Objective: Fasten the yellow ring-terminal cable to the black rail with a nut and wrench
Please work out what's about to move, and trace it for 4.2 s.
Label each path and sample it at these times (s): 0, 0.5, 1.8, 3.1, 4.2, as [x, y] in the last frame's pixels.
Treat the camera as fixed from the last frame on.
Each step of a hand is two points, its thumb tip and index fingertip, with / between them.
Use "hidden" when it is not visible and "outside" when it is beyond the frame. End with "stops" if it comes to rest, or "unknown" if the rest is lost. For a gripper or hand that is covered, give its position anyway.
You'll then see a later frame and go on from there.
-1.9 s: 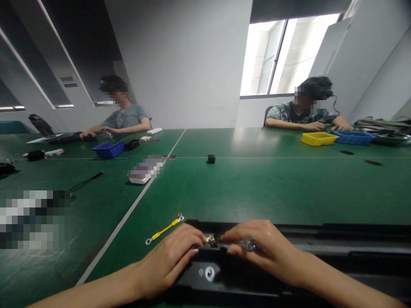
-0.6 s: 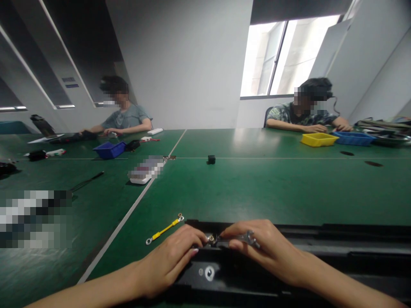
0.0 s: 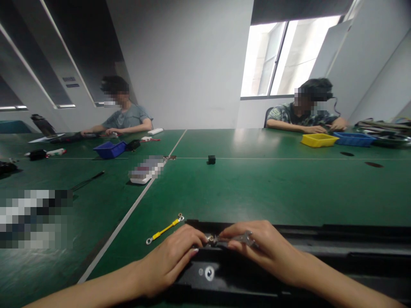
silver open-end wrench: [235, 239] [237, 242] [239, 251] [237, 247] [238, 231]
right hand: [231, 245]/[222, 241] [231, 250]/[221, 243] [230, 263]/[221, 251] [232, 256]/[223, 251] [234, 233]/[226, 236]

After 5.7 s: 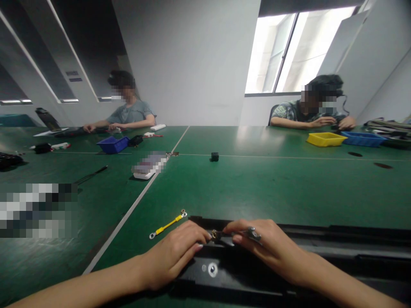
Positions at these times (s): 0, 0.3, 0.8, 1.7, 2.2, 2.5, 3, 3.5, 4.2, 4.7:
right hand: [235, 238]/[226, 238] [236, 236]/[226, 237] [236, 236]/[226, 235] [235, 239]/[226, 236] [235, 238]/[226, 235] [235, 237]/[226, 236] [235, 238]/[226, 235] [234, 239]/[223, 236] [234, 244]/[223, 238] [233, 247]/[222, 240]

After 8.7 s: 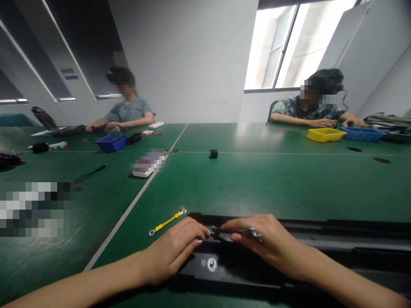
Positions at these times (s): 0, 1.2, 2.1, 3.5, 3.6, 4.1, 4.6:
silver open-end wrench: [239, 231] [238, 231] [237, 234] [239, 240] [239, 237] [240, 230] [240, 231]

